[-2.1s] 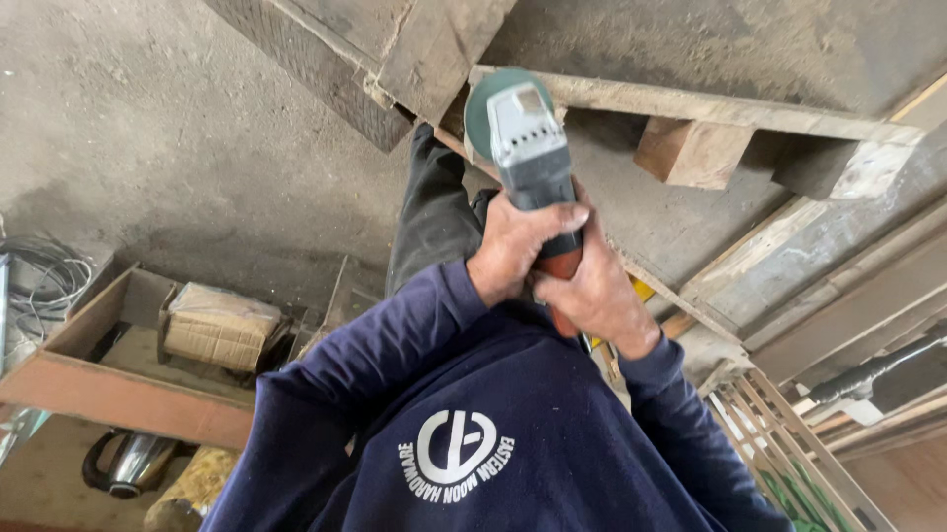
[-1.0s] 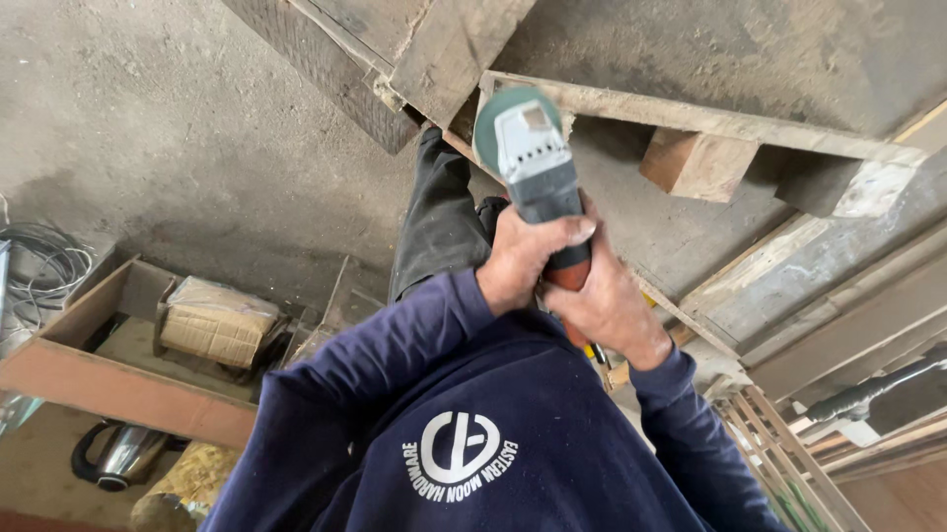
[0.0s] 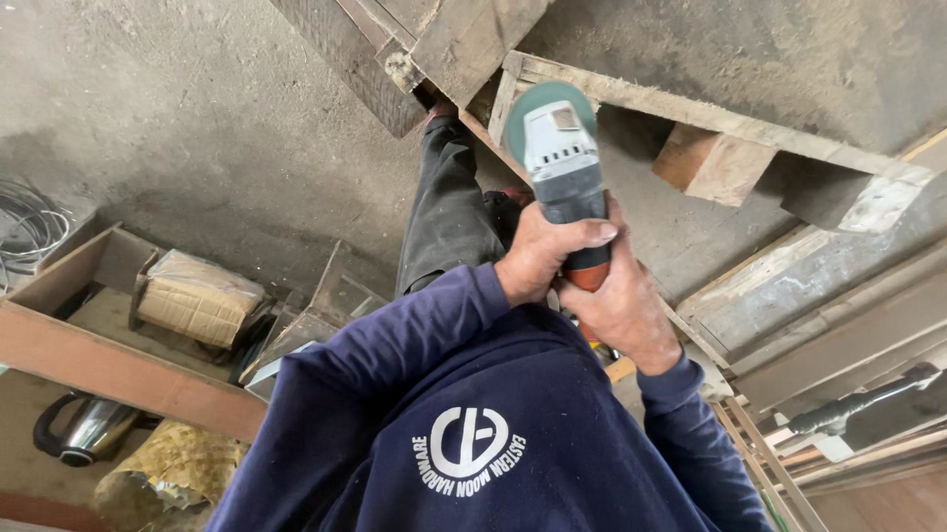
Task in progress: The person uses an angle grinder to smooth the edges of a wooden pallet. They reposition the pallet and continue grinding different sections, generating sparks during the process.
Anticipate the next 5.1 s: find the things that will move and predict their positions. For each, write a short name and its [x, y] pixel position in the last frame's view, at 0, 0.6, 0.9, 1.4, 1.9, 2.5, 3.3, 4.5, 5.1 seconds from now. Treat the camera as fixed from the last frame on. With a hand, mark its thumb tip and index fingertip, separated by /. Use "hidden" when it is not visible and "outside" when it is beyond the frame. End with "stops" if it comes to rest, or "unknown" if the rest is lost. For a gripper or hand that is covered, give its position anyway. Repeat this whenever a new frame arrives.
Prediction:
angle grinder with green disc: [567, 183] [577, 176] [581, 182] [554, 195] [578, 195] [580, 202] [609, 191] [588, 224] [602, 226]
left hand: [607, 230]/[607, 205] [608, 225]/[615, 199] [609, 228]/[613, 200] [589, 237]/[601, 222] [608, 236]/[610, 211] [612, 245]/[616, 224] [637, 238]/[643, 218] [629, 263]/[622, 245] [645, 267]/[637, 249]
right hand: [562, 282]/[613, 196] [566, 276]/[616, 185] [562, 278]/[614, 189] [559, 282]/[604, 191] [564, 286]/[612, 197] [568, 293]/[619, 210] [584, 287]/[641, 202] [576, 320]/[619, 236] [582, 325]/[618, 253]

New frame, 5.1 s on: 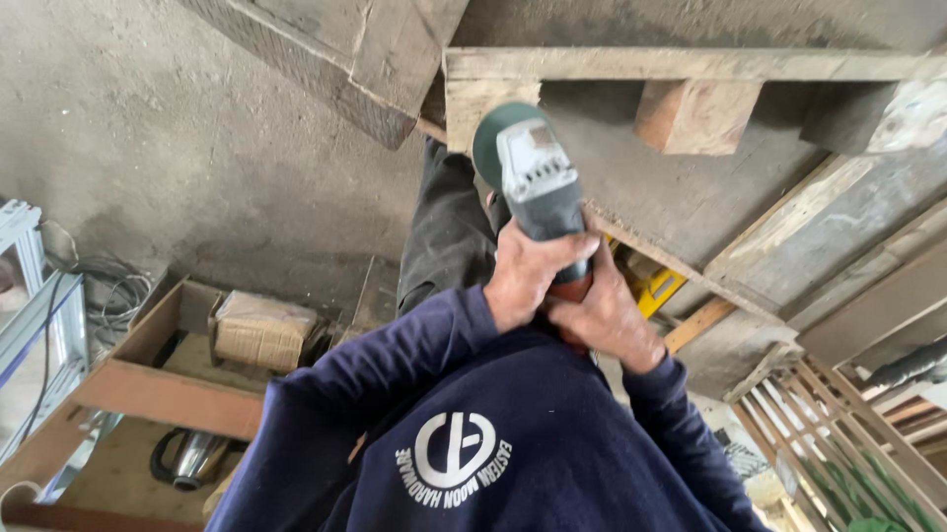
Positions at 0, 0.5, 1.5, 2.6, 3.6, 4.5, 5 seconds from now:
angle grinder with green disc: [545, 207] [542, 226] [581, 217] [513, 224] [501, 224] [541, 212] [546, 195]
left hand: [586, 242]/[580, 224] [591, 256]/[581, 232] [629, 259]/[607, 227] [553, 255]/[546, 230] [542, 255]/[530, 225] [574, 251]/[571, 221] [582, 241]/[578, 216]
right hand: [548, 309]/[576, 229] [550, 312]/[580, 229] [582, 310]/[585, 254] [523, 315]/[547, 217] [515, 315]/[542, 215] [532, 303]/[576, 213] [542, 298]/[580, 210]

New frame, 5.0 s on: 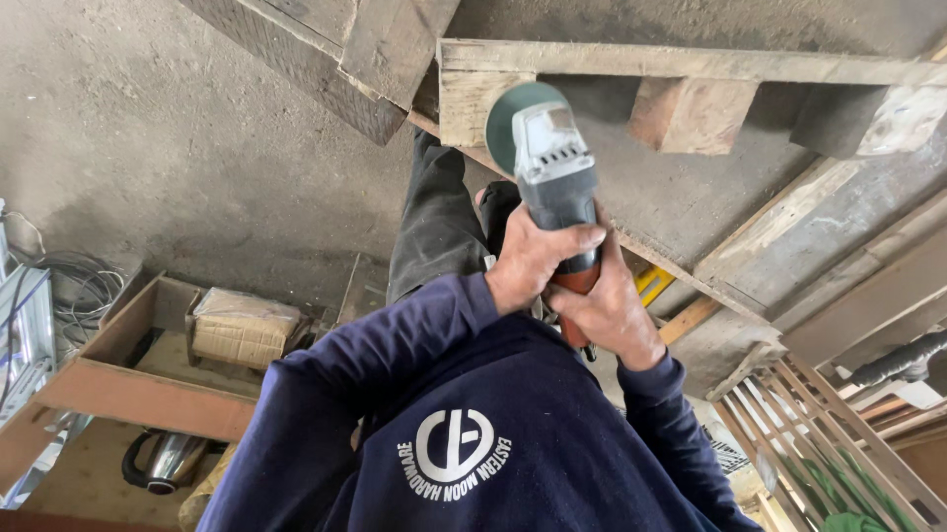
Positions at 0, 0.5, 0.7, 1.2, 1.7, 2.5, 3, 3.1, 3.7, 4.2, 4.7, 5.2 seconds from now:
angle grinder with green disc: [558, 189] [570, 215] [580, 227] [617, 223] [634, 237] [623, 257] [683, 219] [681, 218] [688, 186] [723, 189] [800, 233] [692, 290]
left hand: [597, 237]/[591, 211] [613, 255]/[601, 226] [618, 267]/[605, 244] [655, 277]/[642, 238] [661, 282]/[652, 251] [662, 300]/[654, 274] [708, 267]/[703, 243] [707, 266]/[703, 244] [701, 228]/[693, 207] [732, 232]/[720, 214] [800, 287]/[783, 257] [701, 339]/[696, 303]
right hand: [554, 295]/[593, 204] [565, 308]/[590, 237] [574, 320]/[589, 254] [592, 309]/[623, 245] [602, 315]/[654, 238] [605, 337]/[654, 256] [646, 315]/[721, 239] [648, 314]/[728, 239] [659, 294]/[740, 204] [675, 291]/[770, 211] [719, 307]/[811, 262] [638, 353]/[707, 304]

